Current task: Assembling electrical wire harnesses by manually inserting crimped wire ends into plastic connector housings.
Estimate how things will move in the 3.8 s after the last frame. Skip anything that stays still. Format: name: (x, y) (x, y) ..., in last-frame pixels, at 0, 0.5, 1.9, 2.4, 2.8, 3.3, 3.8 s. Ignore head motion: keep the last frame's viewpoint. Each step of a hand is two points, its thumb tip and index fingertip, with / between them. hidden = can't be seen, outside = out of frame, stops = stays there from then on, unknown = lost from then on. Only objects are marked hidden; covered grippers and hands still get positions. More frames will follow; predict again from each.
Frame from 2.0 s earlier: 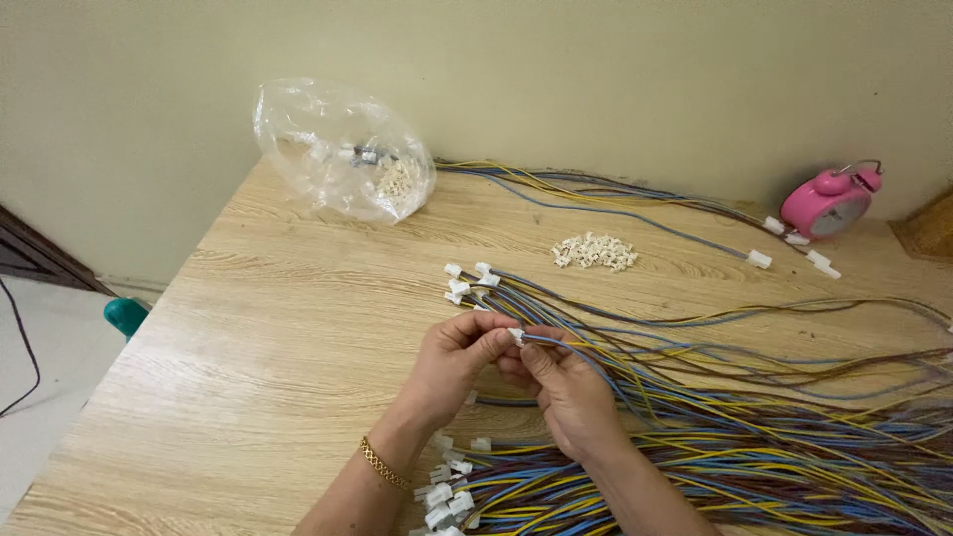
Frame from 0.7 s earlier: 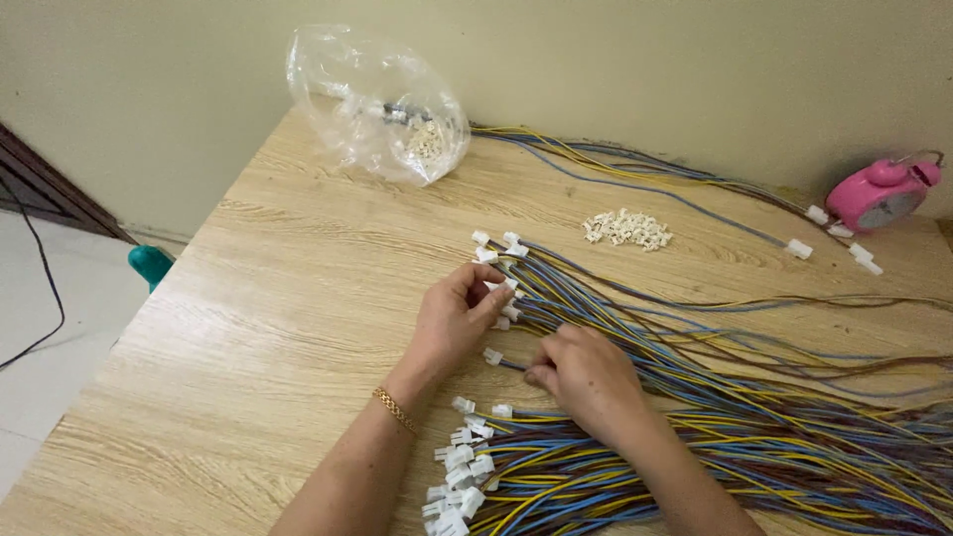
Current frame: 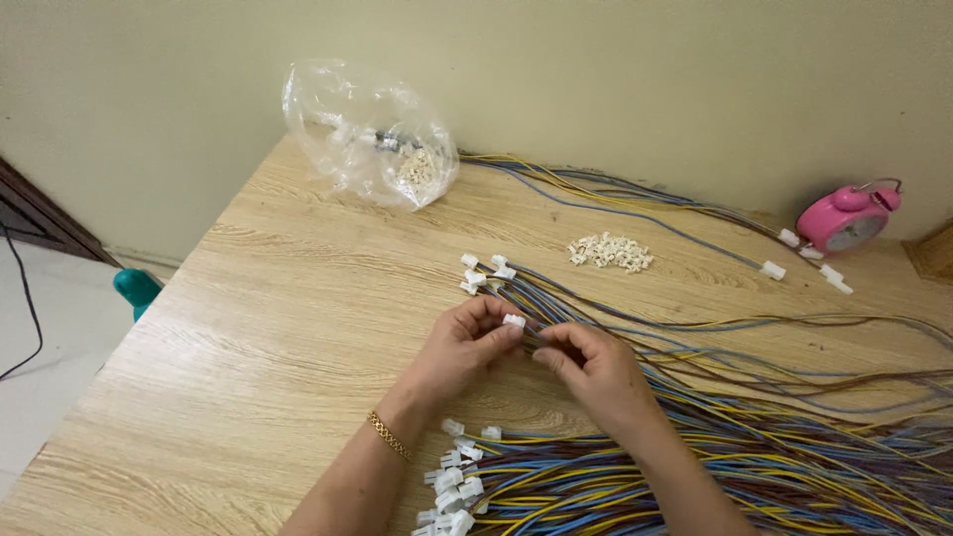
wire harness with white connector: (515, 323) (523, 331) (515, 321) (520, 326) (523, 323) (528, 331) (536, 337)
right hand: (538, 356)/(543, 344) (556, 324)/(562, 317) (581, 286)/(580, 279) (542, 351)/(538, 340) (540, 353)/(536, 341) (548, 345)/(540, 342) (550, 349)/(547, 341)

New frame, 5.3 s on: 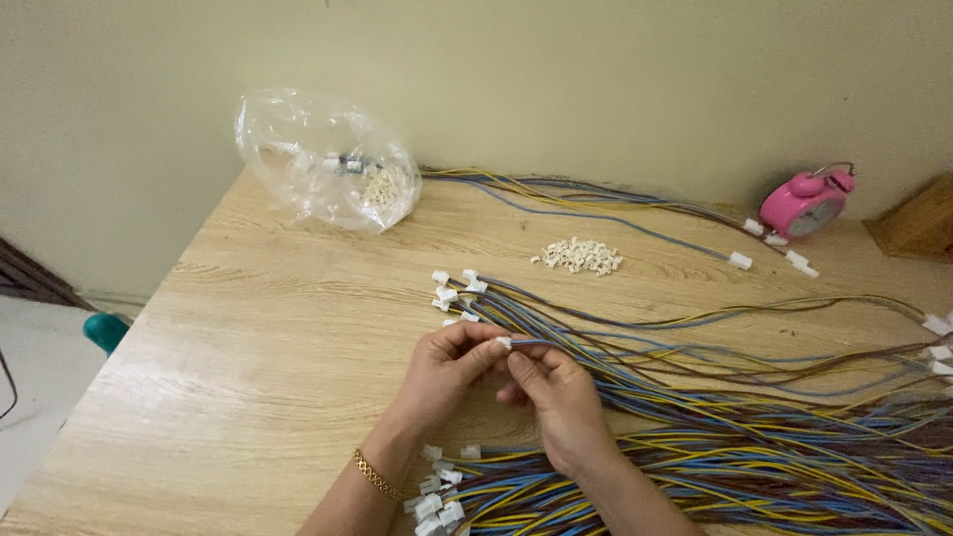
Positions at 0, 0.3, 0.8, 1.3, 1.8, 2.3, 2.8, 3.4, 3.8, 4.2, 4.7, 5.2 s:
left hand: (498, 346)/(504, 339) (489, 331)/(492, 327) (488, 327)/(491, 327) (483, 331)/(487, 327) (486, 335)/(490, 336) (490, 344)/(497, 338) (495, 350)/(502, 345) (503, 356)/(509, 349) stops
right hand: (515, 357)/(502, 351) (545, 266)/(542, 258) (533, 256)/(538, 250) (516, 368)/(507, 354) (506, 375)/(497, 373) (521, 364)/(513, 358) stops

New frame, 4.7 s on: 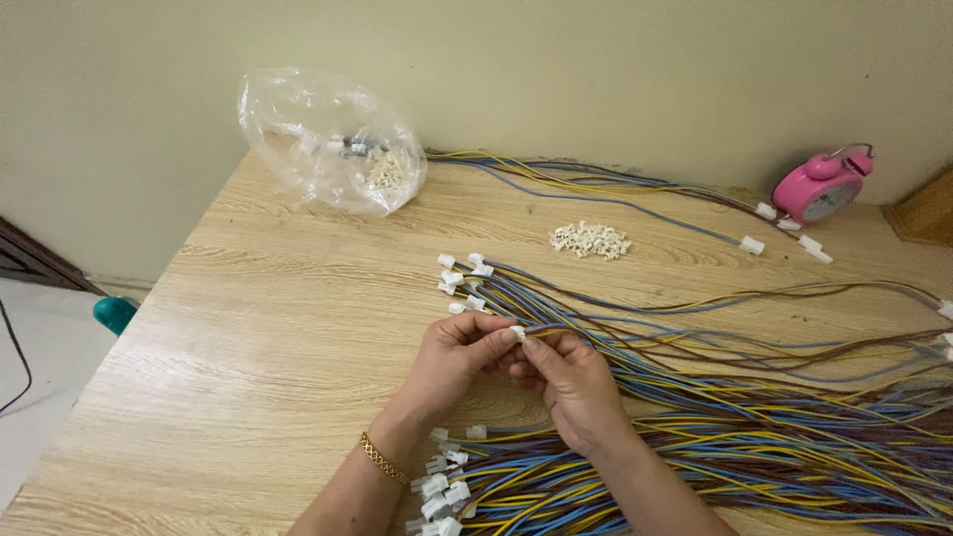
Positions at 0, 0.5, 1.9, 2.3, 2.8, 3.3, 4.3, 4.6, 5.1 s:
wire harness with white connector: (518, 332) (518, 333) (482, 310) hidden hidden hidden hidden hidden hidden
wire harness with white connector: (476, 432) (476, 432) (476, 432) (491, 376) (499, 331) (497, 333) (484, 325) (489, 322) (494, 327)
left hand: (507, 333)/(514, 331) (509, 335)/(513, 330) (478, 313)/(479, 306) (488, 320)/(497, 308) (500, 336)/(513, 326) (499, 336)/(502, 335) (489, 323)/(493, 324) (493, 322)/(497, 321) (498, 330)/(502, 323)
right hand: (534, 343)/(524, 343) (530, 347)/(522, 344) (514, 405)/(517, 394) (524, 398)/(534, 395) (529, 356)/(533, 353) (535, 325)/(522, 331) (579, 253)/(588, 262) (589, 289)/(575, 286) (532, 345)/(517, 343)

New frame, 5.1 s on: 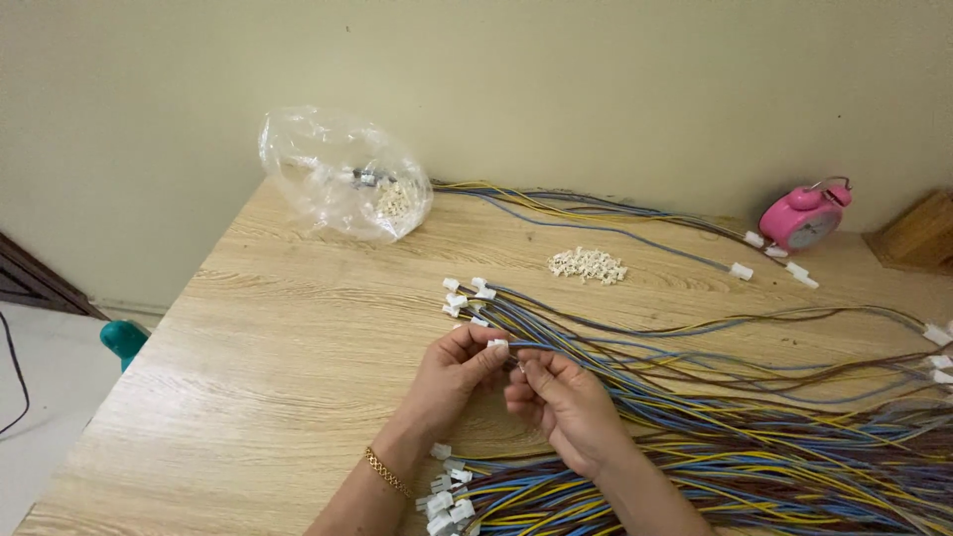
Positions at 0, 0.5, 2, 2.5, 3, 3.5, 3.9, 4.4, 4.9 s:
wire harness with white connector: (497, 345) (501, 349) (514, 352) (517, 354) (521, 357) (521, 355) (518, 357) (505, 343) (504, 342)
left hand: (501, 348)/(505, 341) (502, 355)/(509, 342) (510, 360)/(513, 347) (512, 358)/(516, 351) (515, 363)/(519, 355) (514, 360)/(520, 352) (513, 364)/(515, 358) (502, 345)/(503, 341) (502, 344)/(504, 341)
right hand: (535, 363)/(520, 361) (533, 368)/(523, 363) (538, 368)/(530, 363) (535, 359)/(526, 348) (536, 363)/(527, 355) (538, 362)/(527, 355) (532, 366)/(523, 359) (597, 319)/(595, 308) (578, 277)/(595, 279)

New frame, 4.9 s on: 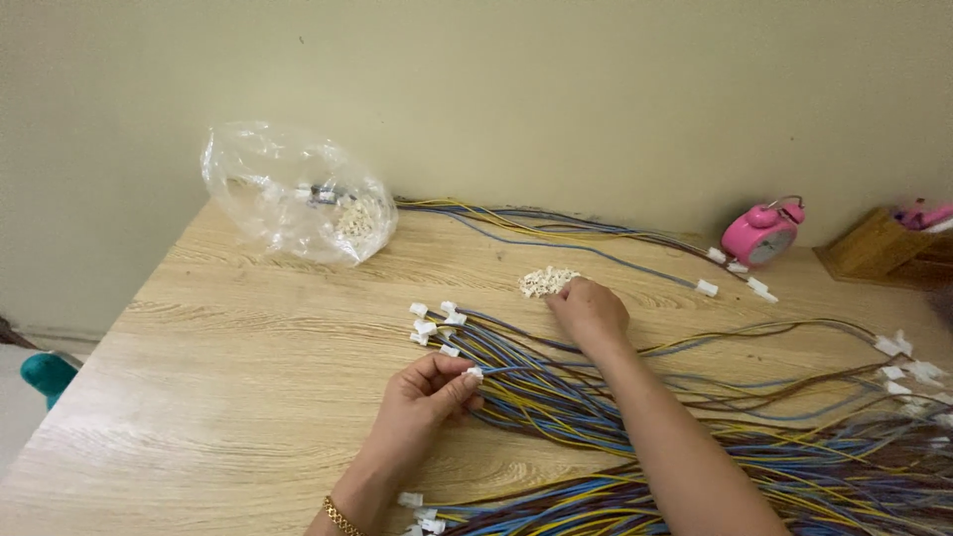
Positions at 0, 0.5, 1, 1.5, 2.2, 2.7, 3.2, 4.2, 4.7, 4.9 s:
wire harness with white connector: (474, 374) (472, 375) (476, 379) (482, 381) (486, 390) (494, 403) (492, 395) (463, 369) hidden hidden
wire harness with white connector: (411, 500) (411, 500) (411, 500) (411, 500) (411, 500) (411, 500) (411, 500) (411, 500) (435, 412) (459, 382)
left hand: (472, 377)/(474, 373) (468, 377)/(470, 371) (470, 382)/(472, 377) (473, 384)/(477, 374) (476, 393)/(482, 384) (486, 407)/(492, 401) (479, 397)/(487, 390) (460, 371)/(457, 365) (446, 361)/(460, 361) (454, 378)/(470, 366)
right hand: (547, 300)/(564, 303) (522, 373)/(512, 372) (486, 420)/(477, 417) (486, 419)/(469, 409) (503, 407)/(495, 398) (501, 415)/(496, 402) (514, 403)/(500, 398) (477, 450)/(480, 444) (489, 444)/(497, 448) (511, 414)/(516, 427)

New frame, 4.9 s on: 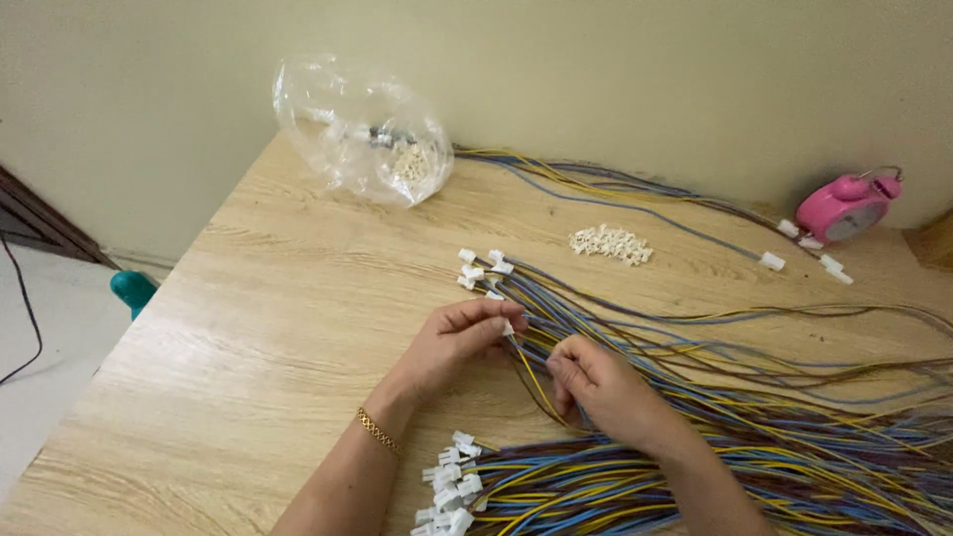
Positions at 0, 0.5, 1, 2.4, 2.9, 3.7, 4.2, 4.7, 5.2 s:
left hand: (501, 323)/(518, 313) (493, 308)/(495, 309) (498, 315)/(506, 307) (493, 312)/(505, 305) (493, 319)/(506, 311) (497, 312)/(508, 306) (499, 312)/(509, 304) (504, 319)/(512, 307) (510, 320)/(516, 314)
right hand: (554, 363)/(558, 377) (531, 364)/(539, 333) (540, 336)/(537, 335) (577, 287)/(563, 288) (641, 277)/(645, 274) (630, 267)/(640, 268) (538, 349)/(523, 340) (532, 355)/(527, 342) (530, 354)/(538, 337)

